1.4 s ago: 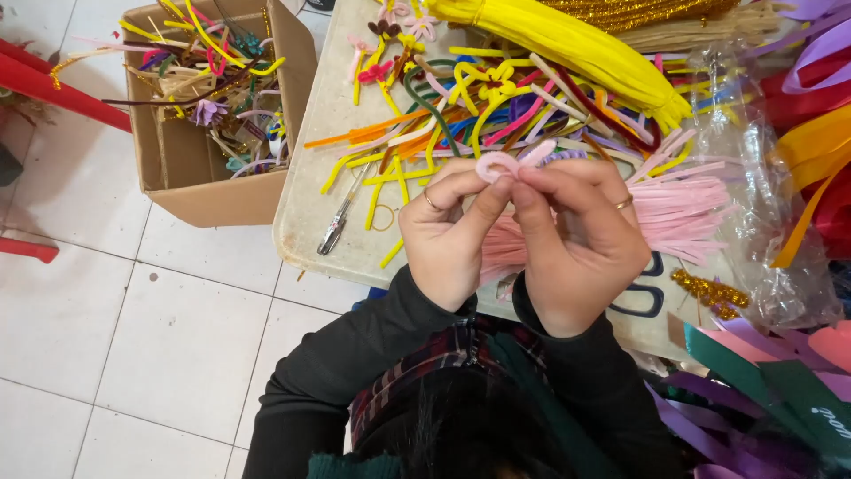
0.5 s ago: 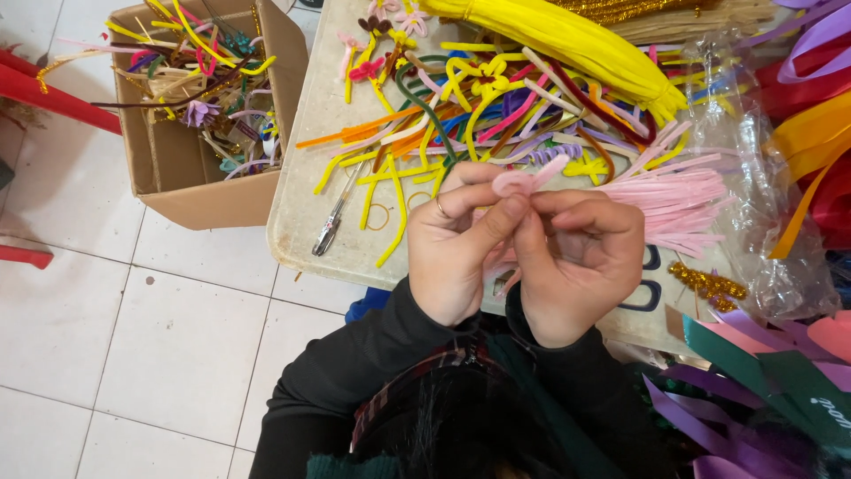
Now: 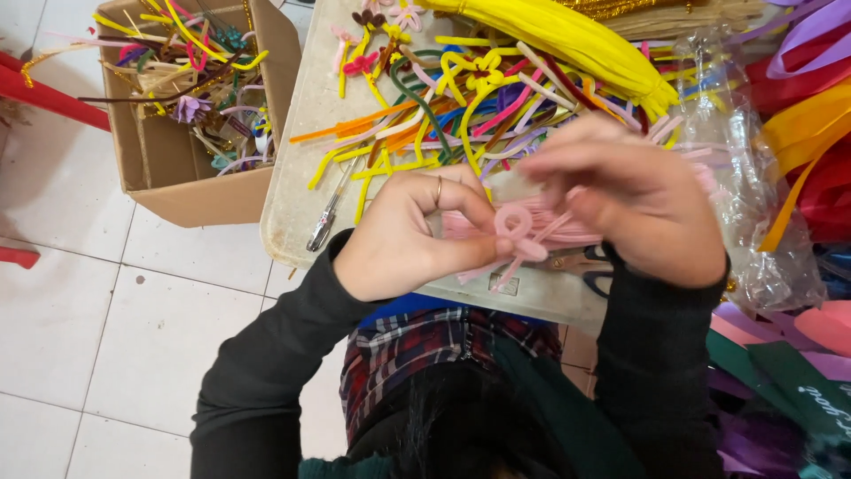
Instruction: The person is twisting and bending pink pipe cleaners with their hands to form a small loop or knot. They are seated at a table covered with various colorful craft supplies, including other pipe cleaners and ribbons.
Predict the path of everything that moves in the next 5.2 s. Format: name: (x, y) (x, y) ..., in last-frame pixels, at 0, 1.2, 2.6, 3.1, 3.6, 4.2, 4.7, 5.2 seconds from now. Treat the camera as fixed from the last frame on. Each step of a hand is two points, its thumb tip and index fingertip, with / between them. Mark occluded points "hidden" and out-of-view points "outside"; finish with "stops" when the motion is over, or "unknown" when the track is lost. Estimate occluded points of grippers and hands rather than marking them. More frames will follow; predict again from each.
pink looped pipe cleaner: (520, 237) (541, 263) (519, 191) (515, 186) (515, 195) (512, 216) (524, 246) (513, 237)
left hand: (513, 252)/(497, 239) (527, 273)/(510, 268) (514, 208)/(497, 211) (511, 202)/(500, 209) (511, 210)/(501, 213) (498, 229)/(492, 219) (511, 258)/(505, 252) (486, 234)/(479, 241)
right hand: (569, 194)/(528, 165) (579, 301)/(553, 230) (540, 214)/(545, 184) (512, 213)/(547, 184) (512, 213)/(561, 222) (553, 216)/(525, 194) (577, 228)/(550, 217) (563, 225)/(544, 213)

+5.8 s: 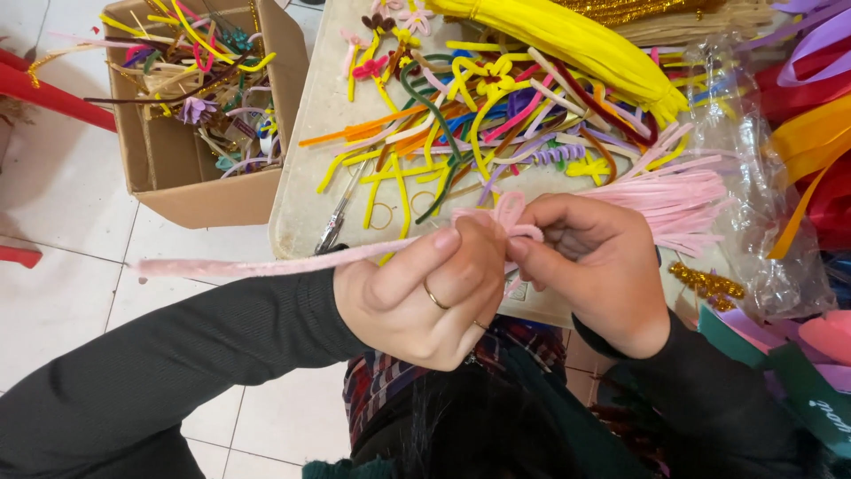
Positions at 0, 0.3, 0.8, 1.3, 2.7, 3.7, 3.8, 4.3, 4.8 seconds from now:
pink looped pipe cleaner: (508, 224) (512, 217) (506, 226) (513, 230) (514, 335) (522, 282) (516, 278) (522, 273) (519, 229)
left hand: (504, 275)/(497, 244) (500, 233)/(499, 226) (488, 260)/(488, 240) (484, 302)/(481, 257) (505, 342)/(493, 344) (500, 296)/(491, 294) (496, 289)/(487, 284) (502, 282)/(499, 270) (490, 246)/(485, 228)
right hand: (510, 245)/(516, 235) (510, 233)/(519, 221) (508, 245)/(520, 241) (516, 250)/(524, 242) (537, 327)/(521, 329) (523, 293)/(518, 263) (549, 287)/(529, 227) (540, 269)/(524, 248) (577, 286)/(569, 210)

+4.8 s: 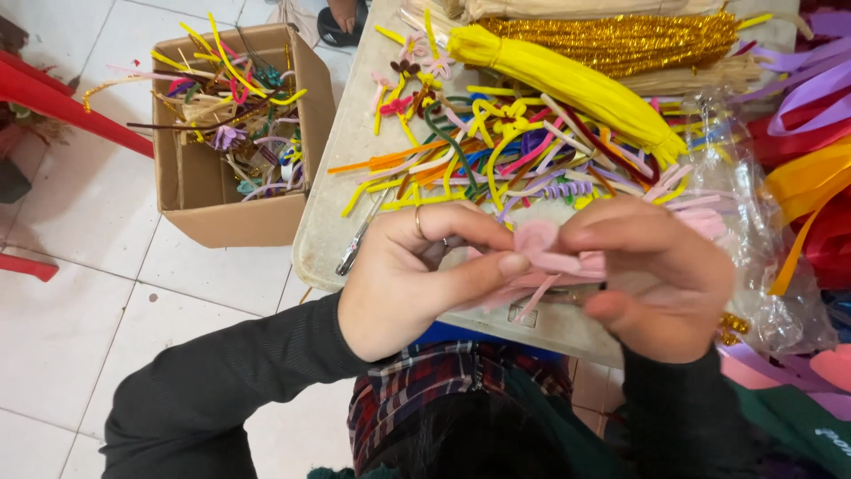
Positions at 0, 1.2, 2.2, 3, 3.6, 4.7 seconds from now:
pink looped pipe cleaner: (543, 251) (529, 234) (543, 199) (521, 214) (527, 221) (554, 194)
left hand: (517, 266)/(512, 250) (528, 251)/(521, 243) (514, 201)/(529, 191) (525, 232)/(513, 225) (525, 234)/(516, 241) (560, 209)/(558, 199)
right hand: (596, 305)/(588, 237) (546, 228)/(560, 224) (556, 218)/(560, 203) (575, 192)/(565, 200) (571, 183)/(549, 190) (580, 193)/(575, 169)

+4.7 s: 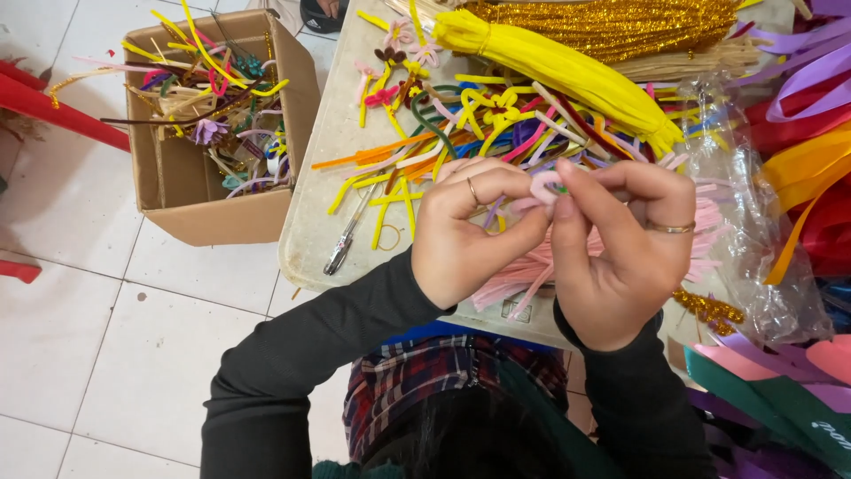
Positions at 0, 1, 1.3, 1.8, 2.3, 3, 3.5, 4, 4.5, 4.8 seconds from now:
pink looped pipe cleaner: (547, 190) (557, 174) (558, 172) (553, 175) (538, 168) (548, 182) (550, 219) (543, 196) (563, 174) (565, 175)
left hand: (552, 206)/(551, 195) (554, 186)/(547, 187) (551, 187)/(550, 189) (549, 196)/(546, 184) (537, 180)/(534, 187) (555, 199)/(555, 191) (540, 238)/(534, 235) (519, 211)/(579, 140) (572, 183)/(579, 115) (550, 190)/(545, 170)
right hand: (574, 188)/(568, 164) (567, 187)/(585, 182) (572, 193)/(610, 225) (566, 192)/(598, 234) (549, 209)/(577, 230) (560, 207)/(582, 233) (562, 221)/(562, 213) (549, 205)/(568, 183) (557, 176)/(566, 199) (570, 176)/(575, 196)

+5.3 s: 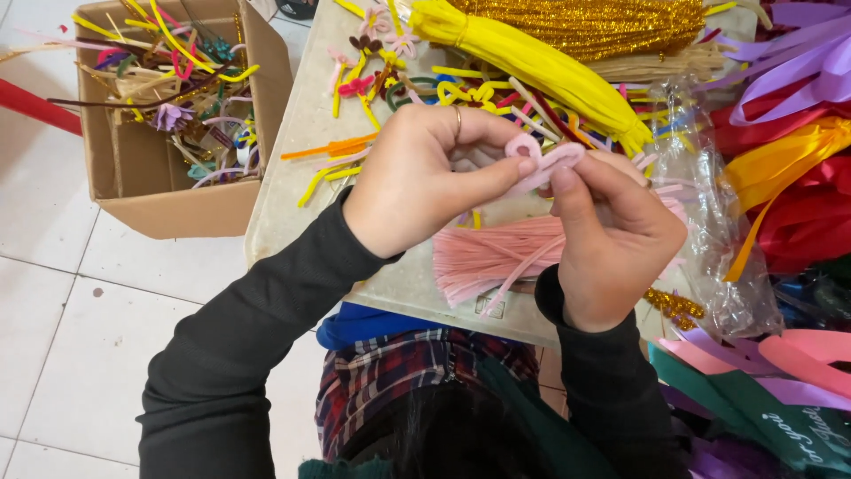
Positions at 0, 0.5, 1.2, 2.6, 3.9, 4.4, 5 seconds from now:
pink looped pipe cleaner: (540, 161) (546, 175) (525, 202) (533, 309) (507, 264) (521, 253) (514, 235)
left hand: (533, 164)/(532, 150) (544, 184)/(544, 174) (517, 217)/(509, 105) (527, 323)/(537, 229) (517, 286)/(502, 205) (514, 269)/(521, 235) (509, 253)/(514, 231)
right hand: (562, 166)/(565, 159) (546, 185)/(559, 191) (572, 193)/(561, 177) (575, 327)/(555, 311) (543, 278)/(530, 266) (543, 275)/(531, 258) (540, 253)/(533, 236)

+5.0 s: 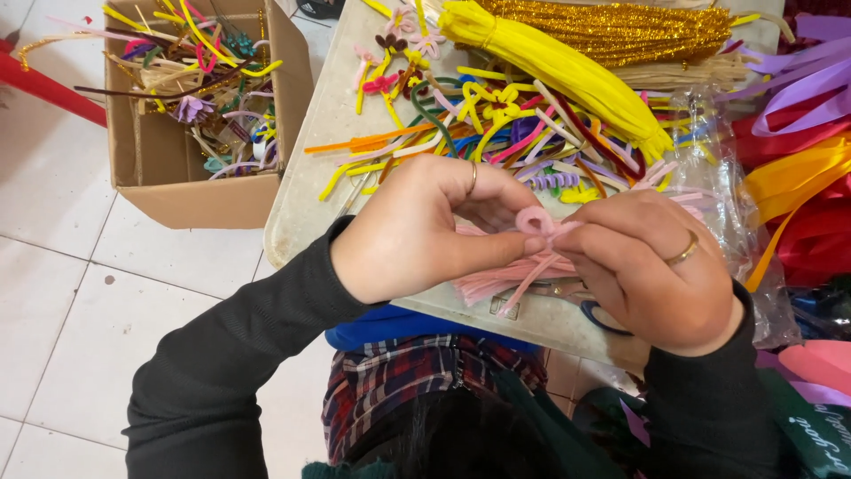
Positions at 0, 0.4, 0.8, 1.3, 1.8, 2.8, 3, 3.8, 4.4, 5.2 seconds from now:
pink looped pipe cleaner: (543, 233) (534, 233) (528, 228) (526, 229) (518, 238) (525, 241) (528, 246) (539, 252) (534, 251) (529, 259)
left hand: (539, 249)/(545, 228) (533, 248)/(534, 241) (526, 246)/(531, 234) (522, 250)/(524, 237) (516, 253)/(509, 250) (527, 258)/(523, 255) (537, 260)/(516, 264) (533, 255)/(515, 265) (531, 269)/(529, 272) (526, 274)/(516, 268)
right hand: (566, 252)/(560, 235) (546, 249)/(551, 231) (543, 247)/(549, 232) (544, 243)/(545, 231) (553, 227)/(542, 224) (544, 245)/(539, 230) (546, 247)/(545, 232) (547, 242)/(555, 262) (563, 263)/(559, 252) (546, 261)/(547, 252)

